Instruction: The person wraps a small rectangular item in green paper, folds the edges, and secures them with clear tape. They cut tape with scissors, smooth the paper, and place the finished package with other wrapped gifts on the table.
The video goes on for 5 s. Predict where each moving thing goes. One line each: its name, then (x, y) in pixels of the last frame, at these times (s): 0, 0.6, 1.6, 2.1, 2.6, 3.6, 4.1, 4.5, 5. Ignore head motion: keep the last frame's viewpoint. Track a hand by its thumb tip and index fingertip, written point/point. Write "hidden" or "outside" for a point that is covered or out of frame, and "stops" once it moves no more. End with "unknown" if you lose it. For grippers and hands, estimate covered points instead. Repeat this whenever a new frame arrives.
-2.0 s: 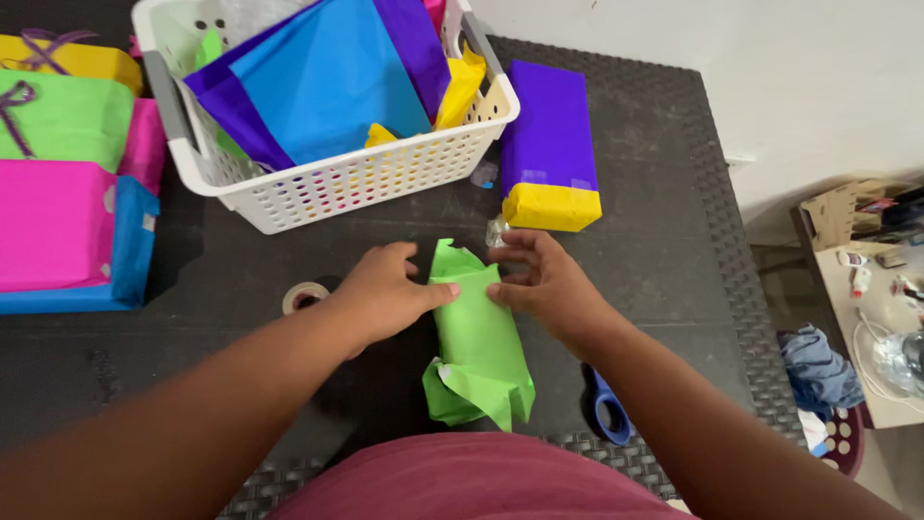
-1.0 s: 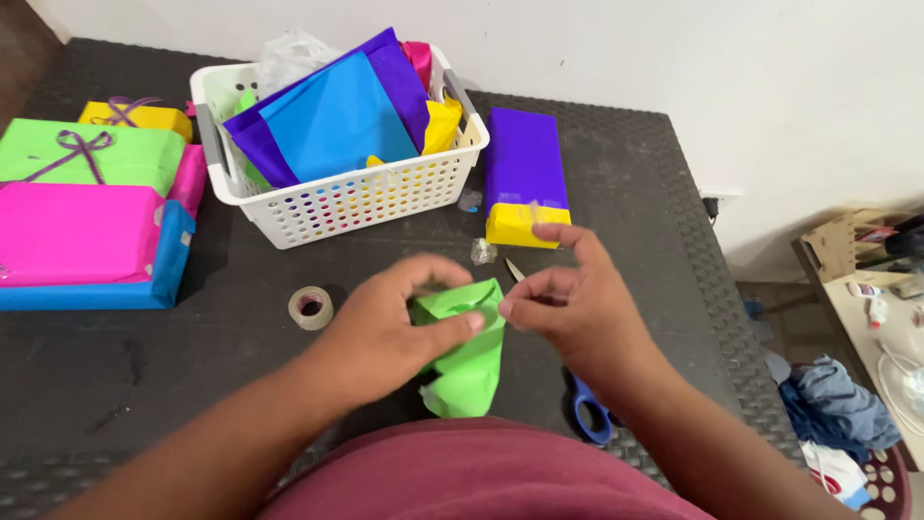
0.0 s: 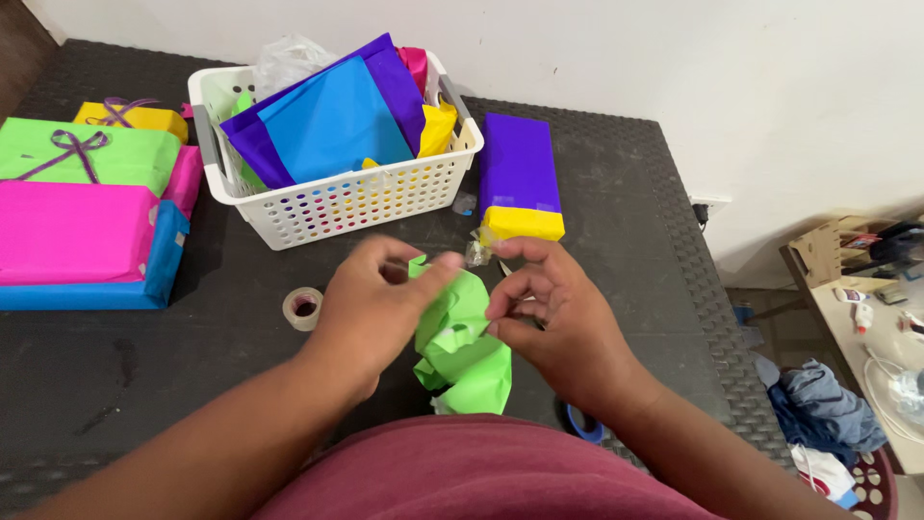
small green paper-wrapped package: (462, 339) (471, 352) (467, 343) (464, 331) (454, 339) (450, 339) (443, 315) stops
piece of clear tape: (485, 238) (510, 235) (503, 238) (515, 226) (498, 218) (523, 191) (520, 183) (527, 159) (544, 136)
left hand: (450, 265)/(422, 263) (438, 326)/(466, 294) (451, 304)/(448, 284) (454, 334)/(443, 314) (449, 318)/(440, 311) (461, 308)/(469, 289) (470, 327)/(461, 247) (477, 304)/(459, 220) (473, 285)/(467, 226)
right hand: (495, 330)/(498, 258) (497, 323)/(513, 252) (497, 325)/(517, 253) (497, 313)/(524, 241) (498, 315)/(514, 235) (484, 307)/(524, 210) (504, 268)/(513, 197) (496, 250)/(519, 173) (505, 237)/(542, 155)

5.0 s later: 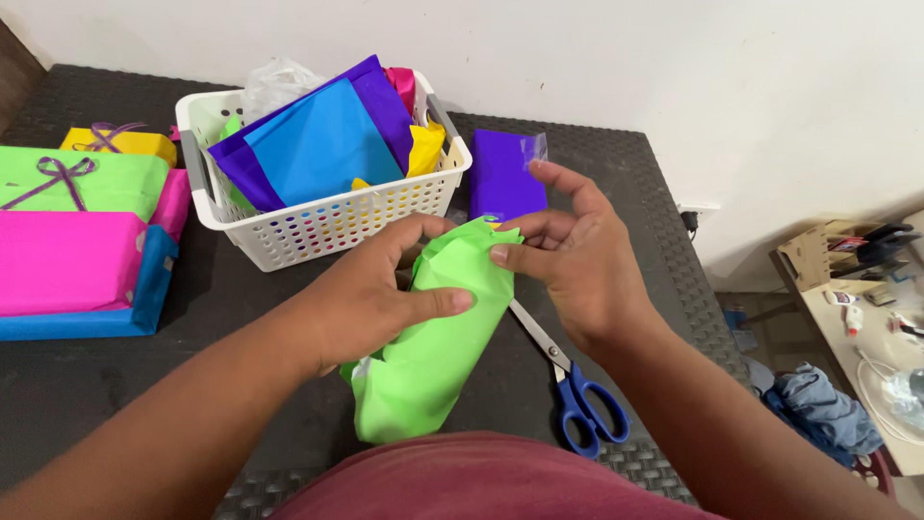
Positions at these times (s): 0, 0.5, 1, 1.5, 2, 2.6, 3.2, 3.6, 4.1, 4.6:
small green paper-wrapped package: (435, 329) (424, 336) (440, 334) (438, 332) (426, 318) (423, 326) (423, 321) (425, 313) (427, 333) (427, 263)
piece of clear tape: (534, 150) (503, 154) (502, 155) (478, 177) (513, 161) (462, 239) (443, 255) (429, 261) (460, 294) hidden
left hand: (468, 302)/(461, 241) (464, 282)/(466, 238) (468, 266)/(466, 244) (441, 221)/(461, 242) (446, 262)/(416, 194) (450, 278)/(446, 248) (449, 285)/(441, 240) (436, 289)/(442, 237) (455, 272)/(463, 251) (351, 189)/(345, 187)
right hand: (499, 252)/(533, 169) (488, 268)/(516, 177) (496, 259)/(522, 166) (486, 263)/(494, 193) (519, 218)/(522, 182) (478, 247)/(476, 260) (458, 259)/(481, 267) (452, 256)/(483, 255) (473, 272)/(457, 264) (497, 267)/(473, 258)

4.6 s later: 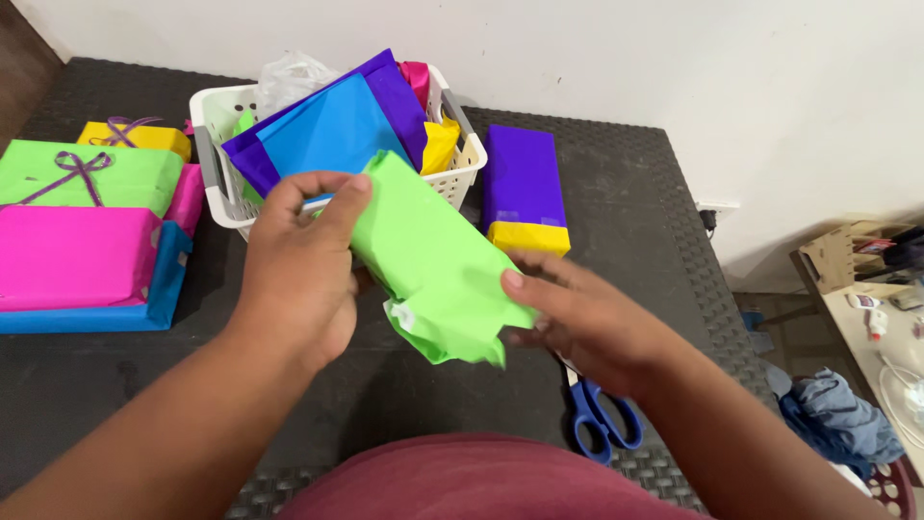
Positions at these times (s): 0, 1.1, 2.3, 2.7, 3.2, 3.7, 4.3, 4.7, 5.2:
small green paper-wrapped package: (437, 263) (483, 282) (478, 294) (487, 280) (476, 266) (463, 279) (478, 289) (478, 291) (468, 297)
left hand: (361, 187)/(355, 184) (421, 273)/(415, 177) (456, 337)/(431, 242) (457, 334)/(453, 252) (452, 316)/(443, 239) (453, 324)/(425, 261) (458, 338)/(431, 284) (455, 340)/(427, 284) (444, 348)/(425, 283)
right hand: (508, 270)/(484, 259) (504, 287)/(538, 194) (514, 255)/(477, 223) (510, 181)/(515, 166) (552, 220)/(544, 215) (535, 263)/(518, 245) (535, 240)/(540, 238) (550, 242)/(556, 217) (522, 307)/(510, 282)

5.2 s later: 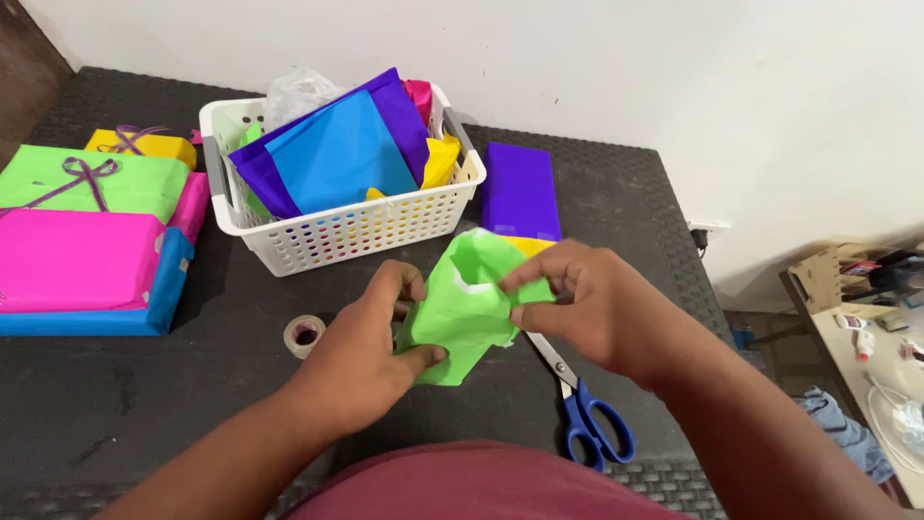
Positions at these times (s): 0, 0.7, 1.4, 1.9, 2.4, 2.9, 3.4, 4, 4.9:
small green paper-wrapped package: (466, 308) (442, 335) (394, 346) (409, 345) (508, 341) (546, 347) (535, 323) (448, 337) (440, 353)
left hand: (441, 357)/(424, 293) (411, 385)/(399, 308) (393, 358)/(365, 292) (435, 321)/(369, 265) (536, 312)/(452, 266) (582, 316)/(487, 291) (502, 326)/(484, 306) (493, 375)/(393, 283) (453, 401)/(410, 276)
right hand: (519, 319)/(507, 294) (519, 339)/(515, 319) (443, 337)/(460, 335) (466, 338)/(486, 316) (543, 327)/(561, 291) (574, 332)/(596, 294) (578, 328)/(584, 268) (493, 313)/(490, 278) (506, 373)/(487, 307)

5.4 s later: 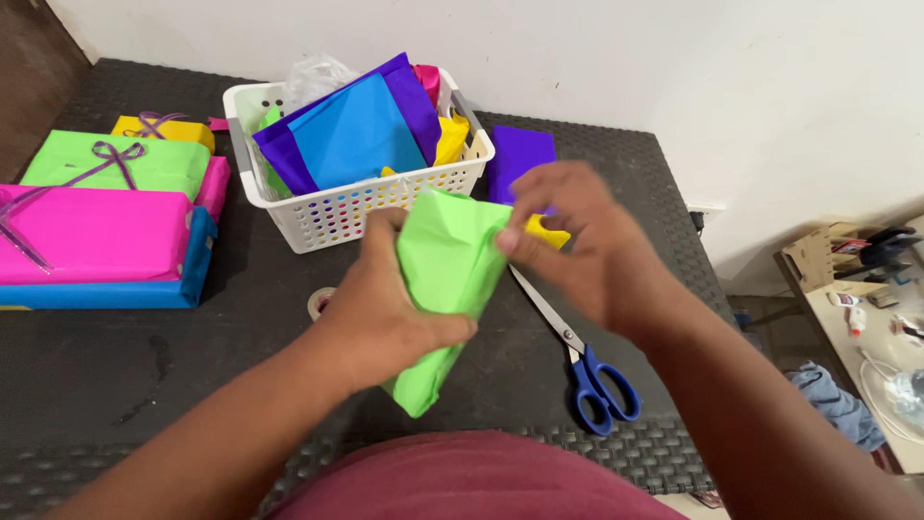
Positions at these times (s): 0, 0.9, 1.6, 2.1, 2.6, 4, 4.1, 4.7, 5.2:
small green paper-wrapped package: (445, 293) (454, 284) (441, 294) (437, 299) (430, 293) (438, 304) (440, 305) (441, 270) (429, 252)
left hand: (468, 326)/(407, 220) (430, 300)/(428, 275) (441, 329)/(431, 257) (453, 260)/(494, 240) (455, 247)/(450, 235) (463, 284)/(453, 285) (465, 284)/(457, 282) (453, 300)/(418, 229) (420, 248)/(456, 242)
right hand: (501, 242)/(516, 222) (488, 287)/(478, 275) (473, 321)/(496, 289) (471, 320)/(494, 298) (459, 339)/(462, 311) (464, 300)/(466, 294) (463, 309)/(464, 294) (481, 253)/(472, 250) (491, 197)/(480, 172)

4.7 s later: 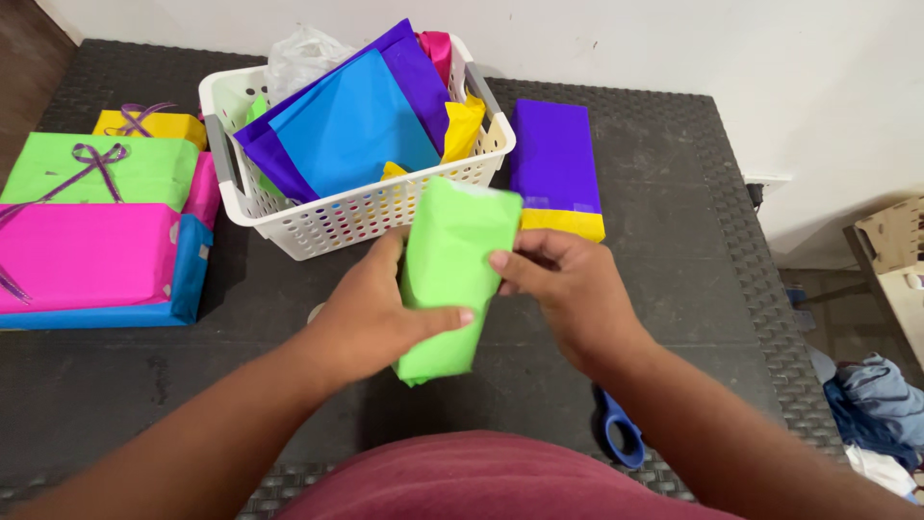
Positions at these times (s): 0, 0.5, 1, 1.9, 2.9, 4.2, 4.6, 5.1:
small green paper-wrapped package: (453, 280) (437, 265) (461, 296) (489, 320) (492, 319) (444, 293) stops
piece of clear tape: hidden hidden hidden (392, 187) (392, 187) (410, 175) (405, 168) (436, 176)
left hand: (466, 318)/(428, 231) (425, 262)/(470, 249) (457, 247)/(467, 296) (472, 353)/(483, 278) (481, 347)/(493, 298) (434, 331)/(436, 283) stops
right hand: (499, 260)/(490, 254) (509, 200)/(498, 166) (511, 253)/(516, 254) (533, 304)/(523, 287) (524, 298)/(537, 300) (413, 163)/(416, 161) (409, 165)/(413, 155) (437, 177)/(446, 198)

